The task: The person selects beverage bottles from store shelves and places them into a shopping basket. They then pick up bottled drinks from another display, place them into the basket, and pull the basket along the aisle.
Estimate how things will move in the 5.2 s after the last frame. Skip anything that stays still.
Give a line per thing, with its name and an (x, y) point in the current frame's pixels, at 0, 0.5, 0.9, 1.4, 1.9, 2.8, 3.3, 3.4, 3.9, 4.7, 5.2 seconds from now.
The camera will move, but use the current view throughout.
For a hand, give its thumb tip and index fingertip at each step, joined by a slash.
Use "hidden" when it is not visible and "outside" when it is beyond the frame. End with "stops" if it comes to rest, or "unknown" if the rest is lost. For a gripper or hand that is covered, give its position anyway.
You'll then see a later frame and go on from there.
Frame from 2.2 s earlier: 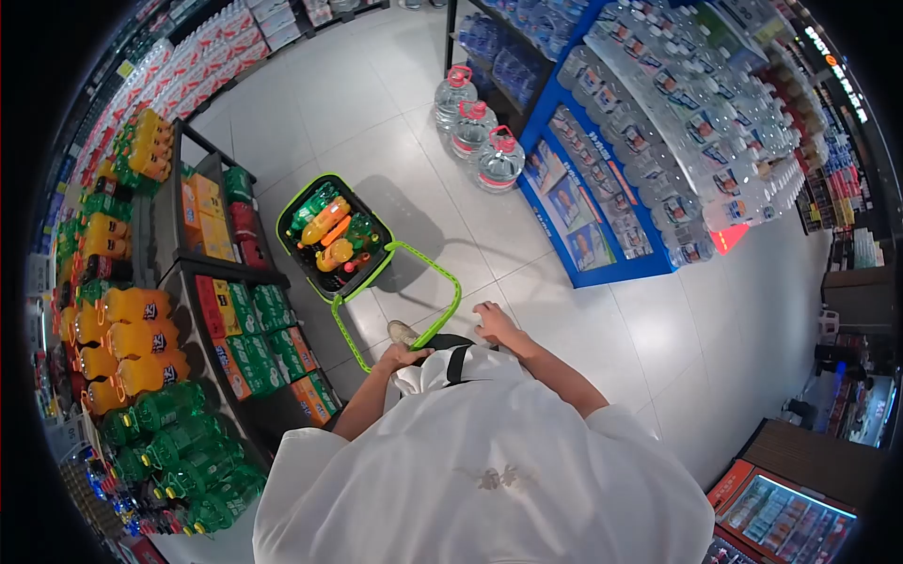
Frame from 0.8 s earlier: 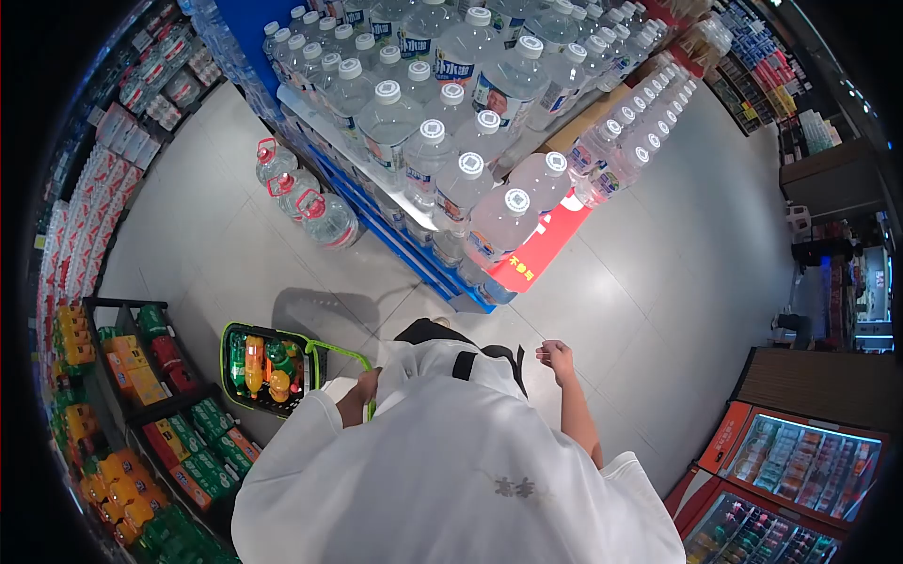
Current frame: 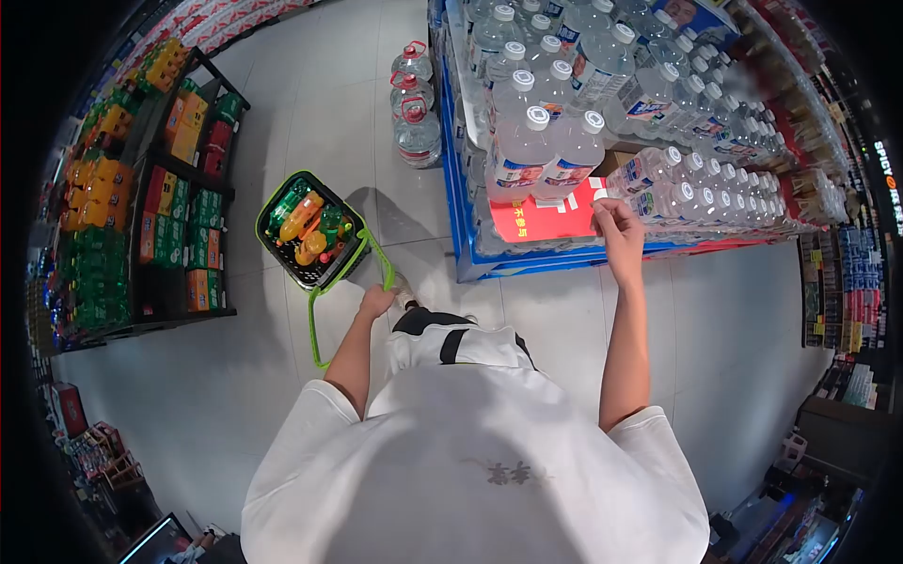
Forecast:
black shopping basket with green handle: (310, 230) (343, 256) (348, 261) (347, 264) (343, 262) (343, 262) (343, 262) (343, 262) (324, 244) (291, 168) (291, 168)
clear bottle with orange and blue label: (511, 102) (511, 102) (511, 102) (471, 108) (309, 241) (333, 250) (362, 237) (350, 249) (294, 241) (266, 193) (293, 182)
large clear bottle with orange and blue label: (521, 155) (521, 155) (521, 155) (521, 155) (521, 155) (414, 149) (343, 144) stops
left hand: (397, 290)/(384, 295) (426, 303)/(415, 304) (408, 310)/(399, 307) (378, 300)/(373, 306) (294, 258)/(320, 260) (322, 235)/(329, 229) (356, 222)/(359, 217) (344, 233)/(347, 230) (286, 223)/(294, 225) (249, 185)/(268, 173) (269, 174)/(291, 181)
right hand: (597, 207)/(593, 207) (531, 120)/(545, 95) (502, 86)/(514, 64) (458, 88)/(459, 77) (304, 246)/(299, 241) (408, 171)/(432, 140) (397, 212)/(407, 199) (383, 220)/(388, 218) (346, 268)/(355, 265) (292, 212)/(292, 206) (285, 171)/(290, 175)

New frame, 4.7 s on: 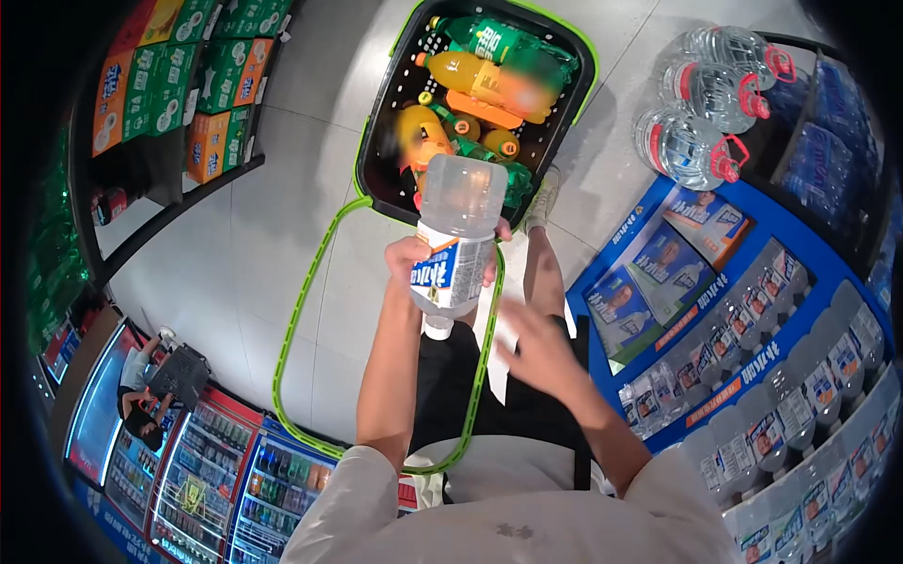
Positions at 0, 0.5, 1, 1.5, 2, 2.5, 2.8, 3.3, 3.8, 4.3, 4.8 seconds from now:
clear bottle with orange and blue label: (454, 243) (511, 164) (485, 112) (480, 100) (515, 52) hidden hidden hidden hidden hidden (524, 61)
large clear bottle with orange and blue label: (677, 285) (677, 285) (677, 285) (564, 121) (620, 179) hidden hidden hidden outside outside outside
left hand: (420, 245)/(496, 202) (470, 122)/(505, 148) (487, 86)/(508, 104) (485, 68)/(505, 90) (519, 34)/(520, 57) unknown
right hand: (499, 344)/(501, 309) (534, 198)/(525, 171) (556, 163)/(553, 159) (551, 138)/(574, 128) (620, 192)/(603, 189) outside unknown

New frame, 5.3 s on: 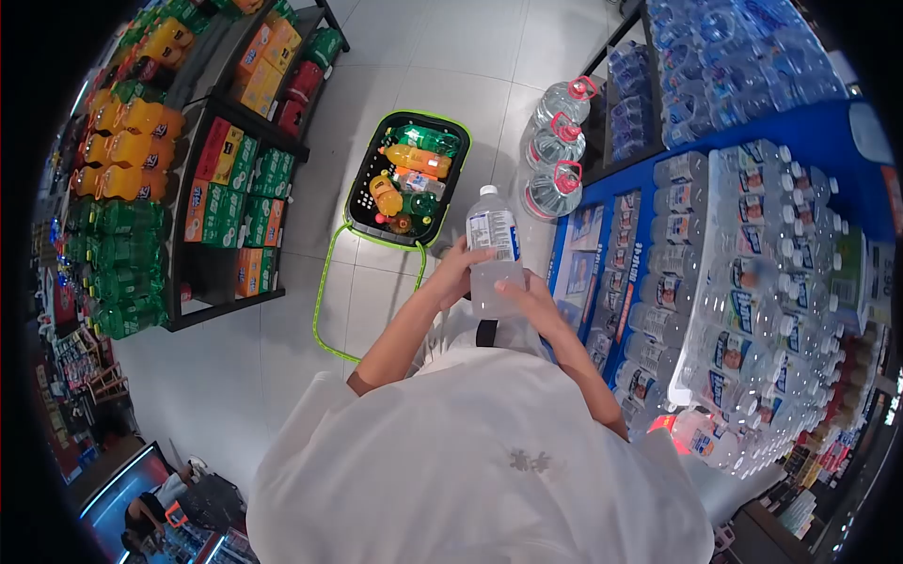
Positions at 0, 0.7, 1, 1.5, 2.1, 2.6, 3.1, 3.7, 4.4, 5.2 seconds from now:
large clear bottle with orange and blue label: (494, 251) (432, 194) (417, 205) (398, 168) stops
clear bottle with pink and blue label: (732, 391) (732, 391) (732, 391) (732, 391) (732, 391) (732, 391) (716, 396) (571, 289) (450, 127) (573, 171)
left hand: (492, 251)/(489, 236) (428, 174)/(410, 154) (418, 174)/(401, 180) (413, 163)/(412, 166) (453, 263)/(443, 246) (571, 331)/(561, 306) (566, 338)/(556, 311) (539, 267)/(546, 271) (431, 202)/(420, 112) (559, 279)/(535, 133)
right hand: (497, 286)/(498, 273) (444, 202)/(454, 199) (516, 276)/(526, 273) (518, 320)/(521, 321) (562, 281)/(566, 275) (725, 408)/(746, 433) (728, 391)/(745, 400) (623, 251)/(613, 241) (478, 38)/(436, 56) (614, 87)/(580, 95)

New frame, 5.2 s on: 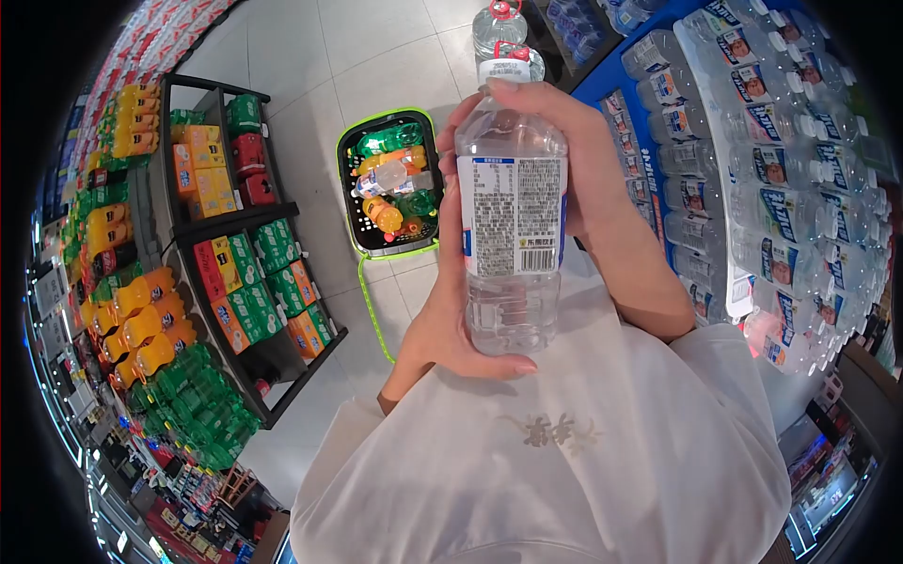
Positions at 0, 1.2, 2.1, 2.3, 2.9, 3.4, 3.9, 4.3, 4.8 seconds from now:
clear bottle with pink and blue label: (511, 209) (439, 200) (447, 198) (425, 229) (417, 250) (423, 222) stops
left hand: (535, 368)/(446, 183) (479, 321)/(368, 186) (442, 261)/(399, 191) (397, 229)/(417, 217) (407, 250)/(411, 255) (423, 243)/(427, 244) (404, 279)/(408, 278) (429, 265)/(431, 265) (704, 268)/(700, 234)
right hand: (496, 84)/(461, 123) (369, 101)/(354, 147) (413, 128)/(416, 155) (474, 168)/(481, 189) (608, 270)/(618, 279) (620, 323)/(631, 327) unknown

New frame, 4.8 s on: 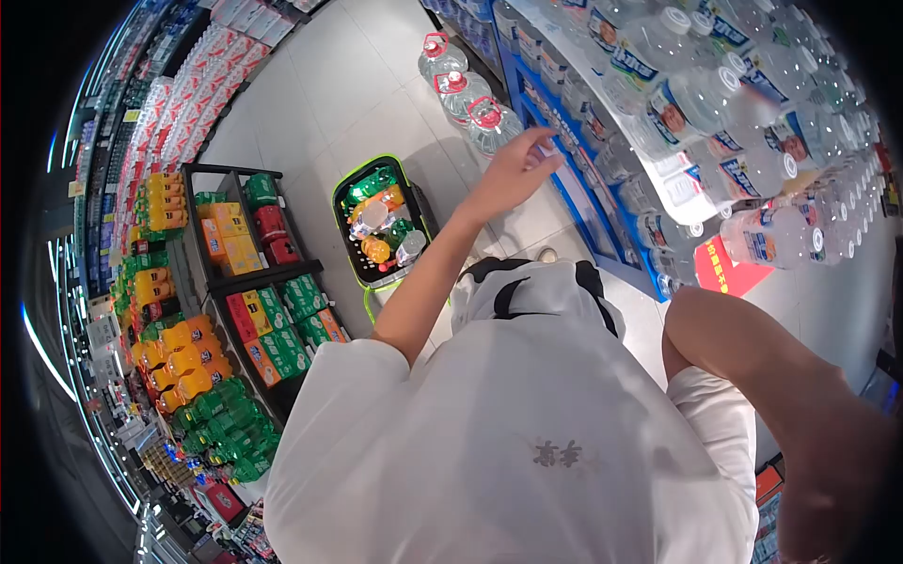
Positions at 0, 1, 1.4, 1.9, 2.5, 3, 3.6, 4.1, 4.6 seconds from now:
large clear bottle with green and blue label: (680, 109) (510, 210) (395, 261) (225, 251) (204, 232) (228, 196) (215, 218) (208, 238) (259, 251)
left hand: (561, 162)/(552, 136) (504, 235)/(511, 185) (422, 281)/(417, 224) (227, 258)/(248, 226) (213, 243)/(238, 194) (239, 208)/(256, 169) (220, 234)/(238, 177) (214, 232)/(234, 205) (300, 238)/(322, 231)

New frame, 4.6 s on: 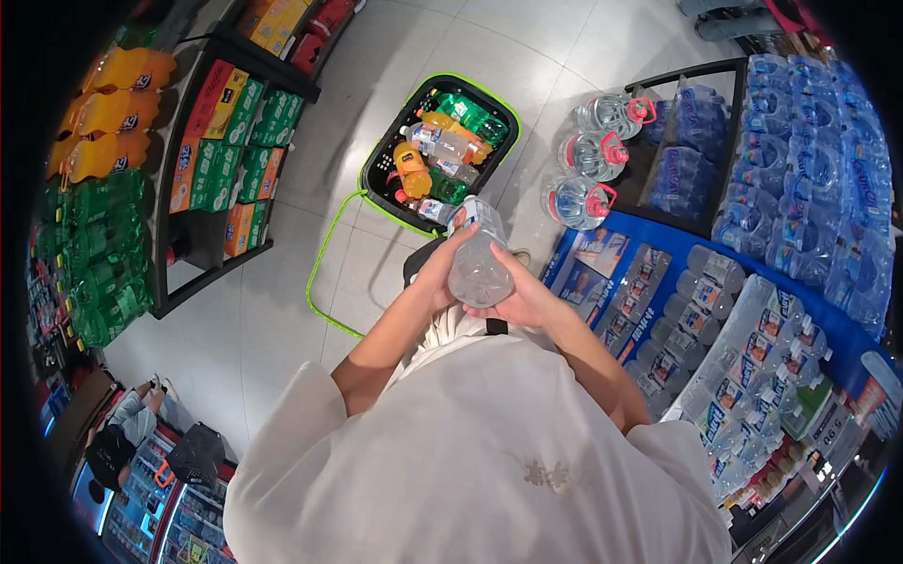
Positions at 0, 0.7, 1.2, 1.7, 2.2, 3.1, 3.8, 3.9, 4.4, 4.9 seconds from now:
large clear bottle with green and blue label: (478, 258) (388, 200) (385, 182) (385, 178) (391, 177) (385, 182) stops
large clear bottle with green and blue label: hidden hidden hidden hidden hidden (717, 414) (720, 416) (715, 418) (656, 376) (613, 284)
left hand: (473, 223)/(492, 238) (399, 193)/(372, 187) (398, 186)/(377, 171) (401, 194)/(375, 178) (409, 181)/(382, 169) (438, 353)/(436, 355) (473, 375)/(454, 364) (491, 390)/(471, 371) (472, 329)/(466, 321) (451, 272)/(453, 268)
right hand: (498, 243)/(466, 268) (561, 355)/(556, 360) (548, 401)/(547, 404) (544, 404)/(543, 407) (531, 413)/(530, 416) (617, 409)/(614, 401) (713, 432)/(734, 455) (711, 433)/(729, 455) (681, 406)/(697, 393) (700, 291)/(648, 227)

